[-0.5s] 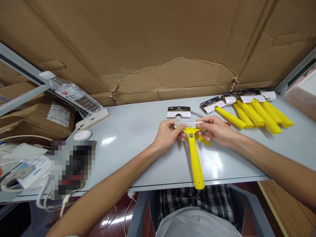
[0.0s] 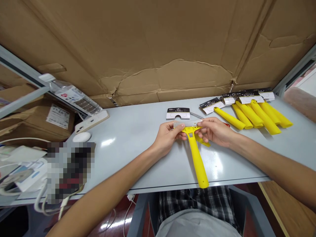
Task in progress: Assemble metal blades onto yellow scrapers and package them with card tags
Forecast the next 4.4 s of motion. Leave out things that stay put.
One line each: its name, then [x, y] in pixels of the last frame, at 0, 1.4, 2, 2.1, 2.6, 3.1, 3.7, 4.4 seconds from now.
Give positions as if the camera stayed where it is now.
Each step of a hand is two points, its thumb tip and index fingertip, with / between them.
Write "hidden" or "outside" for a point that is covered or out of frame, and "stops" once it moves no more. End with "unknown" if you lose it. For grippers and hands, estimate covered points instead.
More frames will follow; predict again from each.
yellow scraper handle: [197, 157] [205, 147] [197, 150] [196, 151] [197, 155] [198, 157] stops
metal scraper blade: [188, 124] [195, 116] [191, 119] [190, 119] [190, 123] hidden hidden hidden
yellow clamp plate: [203, 142] [192, 142] [175, 120] [175, 117] [174, 113] [187, 123] [191, 127] [191, 128]
left hand: [188, 125]/[185, 129] [188, 140]/[199, 137] [173, 116]/[174, 110] [174, 117]/[171, 104] [171, 112]/[165, 109] [180, 119]/[178, 119] [185, 127]/[187, 126] [185, 127]/[187, 126]
right hand: [195, 125]/[197, 128] [202, 118]/[205, 120] [199, 122]/[199, 124] [198, 123]/[199, 126] [196, 126]/[199, 129] [196, 126]/[197, 130] [196, 128]/[196, 131] [196, 125]/[196, 129]

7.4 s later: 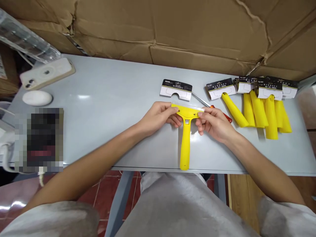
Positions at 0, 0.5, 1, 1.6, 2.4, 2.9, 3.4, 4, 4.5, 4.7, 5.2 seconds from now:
yellow scraper handle: [186, 140] [186, 139] [186, 139] [186, 139] [187, 140] [198, 128] [203, 124] [206, 126] [198, 131] [196, 132] [195, 135]
metal scraper blade: [189, 105] [188, 105] [189, 105] [188, 106] [189, 107] [204, 95] [211, 90] [213, 91] [203, 98] [201, 100] [199, 102]
yellow clamp plate: [188, 112] [187, 112] [188, 111] [187, 112] [188, 113] [202, 102] [209, 96] [210, 98] [201, 105] [199, 106] [197, 108]
left hand: [182, 109]/[181, 116] [183, 108]/[182, 115] [187, 112]/[184, 115] [187, 114]/[184, 114] [188, 113]/[184, 116] [176, 109]/[178, 105] [184, 116]/[188, 112] [192, 109]/[193, 112] [187, 102]/[184, 104] [188, 104]/[187, 106] [188, 105]/[189, 107]
right hand: [196, 114]/[199, 117] [198, 112]/[199, 115] [196, 114]/[201, 117] [195, 114]/[197, 118] [195, 115]/[198, 123] [209, 106]/[213, 112] [216, 102]/[220, 108] [216, 101]/[219, 106] [207, 106]/[209, 113] [205, 108]/[207, 114] [203, 110]/[204, 117]

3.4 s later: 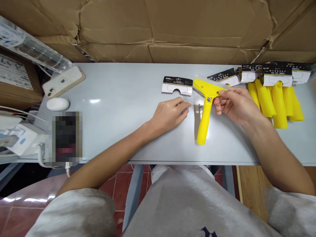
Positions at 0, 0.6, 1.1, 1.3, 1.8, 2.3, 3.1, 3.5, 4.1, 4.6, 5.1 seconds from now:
yellow scraper handle: [205, 117] [208, 118] [201, 124] [198, 125] [197, 128] [197, 128] [197, 128] [196, 129] [184, 128] [186, 109] [180, 107]
metal scraper blade: [211, 82] [213, 83] [203, 91] [201, 93] [200, 96] [198, 95] [199, 95] [197, 97] [198, 97] [201, 95] [197, 92]
yellow clamp plate: [209, 89] [210, 91] [201, 98] [199, 99] [198, 102] [197, 102] [197, 102] [196, 103] [195, 103] [196, 99] [193, 96]
left hand: [186, 110]/[190, 107] [194, 103]/[195, 106] [187, 96]/[185, 98] [188, 98]/[187, 100] [188, 99]/[190, 101] [189, 100]/[189, 90] [182, 96]/[182, 89] [186, 102]/[184, 89] [191, 100]/[186, 83] [187, 110]/[192, 93] [184, 108]/[190, 96]
right hand: [217, 94]/[222, 99] [217, 93]/[221, 98] [207, 99]/[211, 105] [205, 100]/[209, 107] [204, 103]/[206, 110] [204, 103]/[205, 110] [204, 103]/[205, 110] [203, 105]/[204, 111] [200, 108]/[201, 116] [199, 108]/[197, 114] [216, 91]/[198, 108]

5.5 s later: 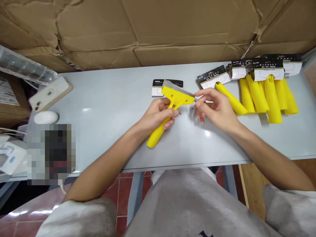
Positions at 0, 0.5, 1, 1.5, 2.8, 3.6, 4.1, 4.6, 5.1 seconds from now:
yellow scraper handle: [163, 124] [165, 126] [164, 125] [161, 119] [164, 124] [165, 123] [167, 130] [169, 129] [170, 129]
metal scraper blade: [179, 88] [182, 93] [181, 92] [172, 84] [179, 90] [177, 89] [181, 93] [184, 97] [188, 98]
yellow clamp plate: [178, 96] [180, 101] [179, 99] [171, 92] [177, 98] [176, 96] [180, 100] [182, 104] [185, 105]
small metal screw: [172, 96] [174, 98] [172, 97] [163, 91] [170, 96] [168, 94] [175, 99] [179, 103] [182, 104]
left hand: [180, 114]/[174, 111] [182, 117]/[176, 115] [180, 115]/[176, 112] [173, 108]/[170, 105] [179, 113]/[173, 112] [179, 111]/[171, 111] [183, 116]/[178, 117] [186, 120]/[182, 119] [187, 121]/[183, 121]
right hand: [193, 103]/[195, 99] [194, 103]/[193, 101] [193, 101]/[192, 98] [199, 107]/[192, 105] [192, 109]/[192, 91] [200, 108]/[197, 110] [195, 107]/[193, 105] [194, 109]/[192, 109] [194, 111]/[188, 97]

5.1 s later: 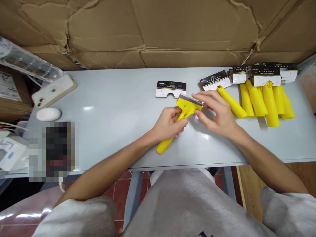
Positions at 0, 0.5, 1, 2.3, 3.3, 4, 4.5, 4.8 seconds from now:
yellow scraper handle: [173, 129] [173, 131] [173, 130] [177, 124] [177, 124] [175, 123] stops
metal scraper blade: [191, 100] [187, 101] hidden [198, 113] [193, 103] [196, 104] stops
yellow clamp plate: [189, 107] [189, 109] [188, 106] [195, 118] [197, 118] [197, 117] stops
small metal screw: [185, 105] [185, 107] [183, 104] hidden hidden [197, 108] stops
left hand: [190, 122]/[186, 121] [191, 124]/[186, 123] [190, 122]/[186, 123] [184, 124]/[191, 111] [185, 122]/[192, 108] [180, 121]/[188, 110] stops
right hand: [197, 112]/[191, 99] [197, 115]/[187, 101] [197, 113]/[186, 101] [196, 105]/[191, 105] [196, 111]/[192, 100] [198, 112]/[197, 100] stops

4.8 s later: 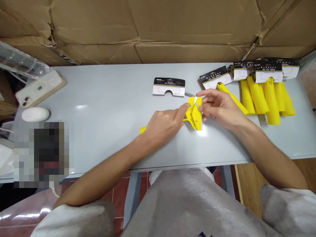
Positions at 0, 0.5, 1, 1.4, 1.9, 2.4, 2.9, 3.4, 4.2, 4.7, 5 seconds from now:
yellow scraper handle: [174, 120] [174, 121] [175, 122] [175, 121] [176, 121] [175, 119] [174, 118] [176, 120] [172, 115] [162, 123] [160, 121]
metal scraper blade: [196, 101] [199, 113] [201, 114] [200, 114] [202, 113] [200, 112] [198, 108] [200, 107] [193, 105] [177, 83] [175, 81]
yellow clamp plate: [197, 114] [194, 114] [196, 114] [196, 114] [197, 113] [195, 112] [192, 109] [195, 112] [189, 107] [175, 92] [173, 91]
small metal screw: [196, 105] [193, 106] [193, 106] [192, 104] [193, 104] [191, 104] [187, 101] [192, 103] [186, 99] [168, 91] [165, 89]
small metal screw: [197, 121] [194, 121] [195, 122] [195, 121] [197, 121] [195, 120] [192, 117] [195, 120] [190, 112] [186, 96] [183, 94]
left hand: [179, 118]/[186, 107] [179, 119]/[188, 114] [181, 119]/[188, 115] [182, 119]/[188, 114] [184, 119]/[190, 113] [179, 118]/[188, 114] [177, 115]/[184, 111] [180, 116]/[186, 114] [177, 113]/[184, 107] [177, 106]/[175, 104] [176, 104]/[170, 101]
right hand: [197, 111]/[196, 97] [193, 110]/[195, 99] [197, 105]/[196, 97] [197, 105]/[195, 100] [199, 104]/[197, 99] [199, 104]/[197, 100] [195, 107]/[192, 103] [193, 113]/[187, 111] [197, 104]/[190, 109] [199, 109]/[192, 109] [197, 110]/[191, 109]

